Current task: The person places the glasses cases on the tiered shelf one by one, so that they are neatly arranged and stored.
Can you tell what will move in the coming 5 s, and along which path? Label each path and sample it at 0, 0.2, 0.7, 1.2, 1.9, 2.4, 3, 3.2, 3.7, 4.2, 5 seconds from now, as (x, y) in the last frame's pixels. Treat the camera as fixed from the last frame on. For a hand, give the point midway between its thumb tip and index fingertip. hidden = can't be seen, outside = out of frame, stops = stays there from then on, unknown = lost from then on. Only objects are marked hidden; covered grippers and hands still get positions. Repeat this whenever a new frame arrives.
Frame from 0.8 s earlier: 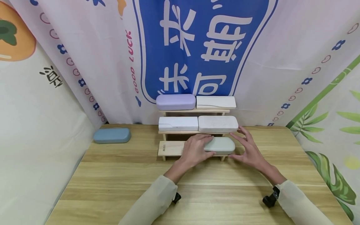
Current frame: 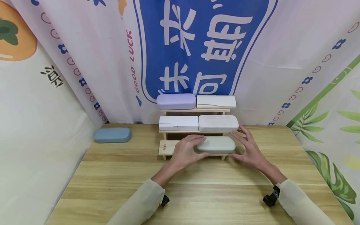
left hand: (202, 147) (199, 147) (187, 147) (172, 144) (151, 138) (140, 138) (126, 137) (125, 136) (120, 135) (116, 134) (116, 135)

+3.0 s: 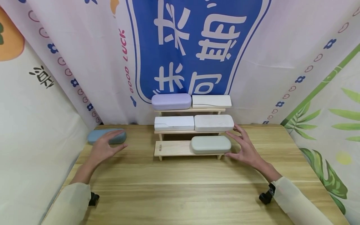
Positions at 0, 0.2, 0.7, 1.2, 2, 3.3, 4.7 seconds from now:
blue glasses case: (107, 136) (107, 136) (107, 136) (108, 136) (110, 137) (113, 144) (127, 146)
left hand: (121, 138) (119, 138) (114, 136) (111, 135) (110, 136) (113, 144) (124, 147)

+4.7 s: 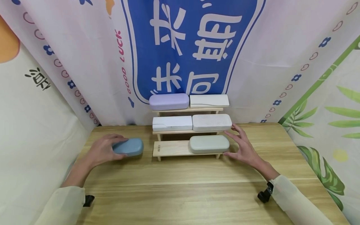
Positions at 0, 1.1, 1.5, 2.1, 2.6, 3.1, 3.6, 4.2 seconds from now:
blue glasses case: (125, 147) (140, 148) (147, 149) (156, 147) (162, 147) (165, 146) (168, 147) (170, 146)
left hand: (122, 148) (136, 149) (143, 149) (153, 148) (159, 149) (163, 148) (165, 148) (167, 146)

